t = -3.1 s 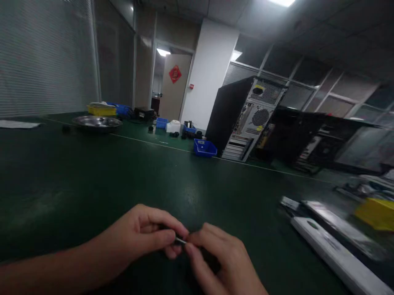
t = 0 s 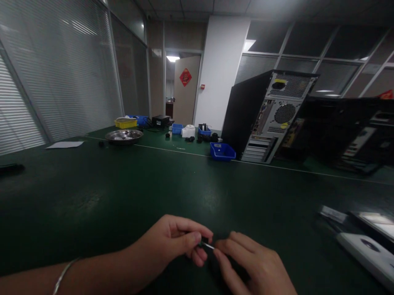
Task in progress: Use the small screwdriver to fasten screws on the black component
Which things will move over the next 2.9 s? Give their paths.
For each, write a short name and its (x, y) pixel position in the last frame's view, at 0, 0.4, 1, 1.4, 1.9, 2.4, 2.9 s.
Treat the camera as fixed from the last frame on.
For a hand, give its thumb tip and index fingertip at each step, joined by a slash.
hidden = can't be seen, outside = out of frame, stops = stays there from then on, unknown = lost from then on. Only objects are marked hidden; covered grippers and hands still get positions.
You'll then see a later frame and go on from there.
small green-handled screwdriver: (223, 253) (220, 252) (227, 244) (229, 245) (218, 290) (237, 264) (231, 265)
small black plastic housing: (201, 242) (200, 244) (192, 276) (194, 251) (195, 263) (195, 247) (191, 256)
small green circuit board: hidden hidden hidden (200, 286) (205, 272) (210, 258) (204, 263)
left hand: (207, 235)/(214, 239) (208, 241)/(215, 243) (208, 275)/(201, 278) (204, 244)/(207, 246) outside/(208, 266) (204, 262)/(213, 252) (209, 285)/(216, 261)
right hand: (217, 251)/(213, 263) (214, 253)/(210, 271) (222, 245)/(217, 256) (216, 253)/(212, 251) outside (222, 263)/(214, 267) (221, 268)/(210, 273)

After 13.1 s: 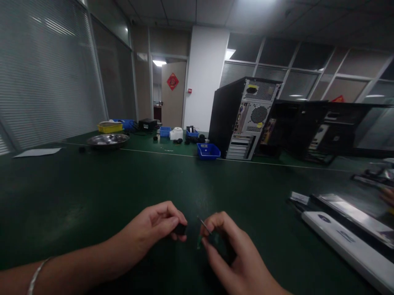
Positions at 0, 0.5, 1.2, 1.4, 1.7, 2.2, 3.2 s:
small green-handled screwdriver: (214, 237) (212, 242) (206, 247) (206, 243) (208, 241) (206, 245) (208, 256)
small black plastic housing: (180, 229) (182, 243) (185, 250) (186, 244) (176, 229) (175, 222) (174, 230)
small green circuit board: (199, 242) (191, 253) (188, 252) (188, 252) hidden hidden (174, 230)
left hand: (183, 219)/(186, 227) (189, 256)/(192, 247) (195, 277)/(198, 272) (194, 266)/(199, 253) (183, 219)/(191, 220) (181, 213)/(187, 210) (180, 234)/(189, 230)
right hand: (208, 244)/(203, 243) (200, 250)/(195, 252) (197, 255)/(193, 251) (194, 253)/(193, 250) (196, 247)/(192, 244) (194, 251)/(190, 247) (205, 263)/(188, 239)

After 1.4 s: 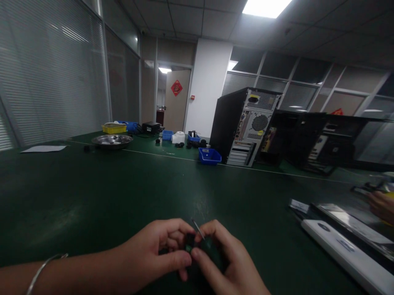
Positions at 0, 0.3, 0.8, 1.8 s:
small green-handled screwdriver: (207, 243) (210, 240) (208, 244) (210, 254)
small black plastic housing: (189, 242) (179, 227) (178, 220) (177, 228)
small green circuit board: (190, 248) hidden hidden (177, 227)
left hand: (196, 262)/(201, 251) (186, 217)/(193, 219) (185, 211)/(190, 210) (182, 232)/(191, 229)
right hand: (196, 252)/(195, 248) (198, 245)/(194, 243) (196, 249)/(192, 246) (206, 262)/(191, 235)

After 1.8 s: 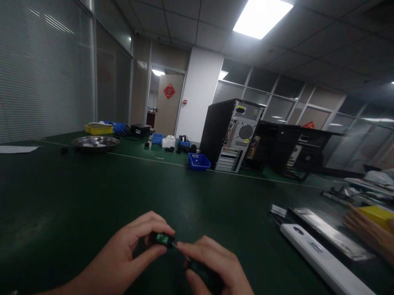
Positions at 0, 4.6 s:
small black plastic housing: (163, 239) (170, 263)
small green circuit board: (163, 238) (172, 260)
left hand: (168, 244)/(177, 240) (174, 273)/(178, 257)

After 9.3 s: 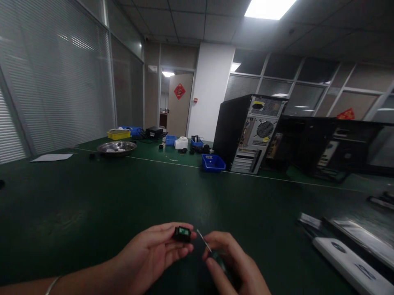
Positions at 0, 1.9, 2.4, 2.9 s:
small black plastic housing: (182, 234) (184, 237) (185, 243) (186, 241)
small green circuit board: (183, 233) (181, 240) (185, 243) (186, 239)
left hand: (182, 230)/(192, 226) (181, 251)/(189, 232) (180, 244)/(196, 243) (197, 237)/(200, 243)

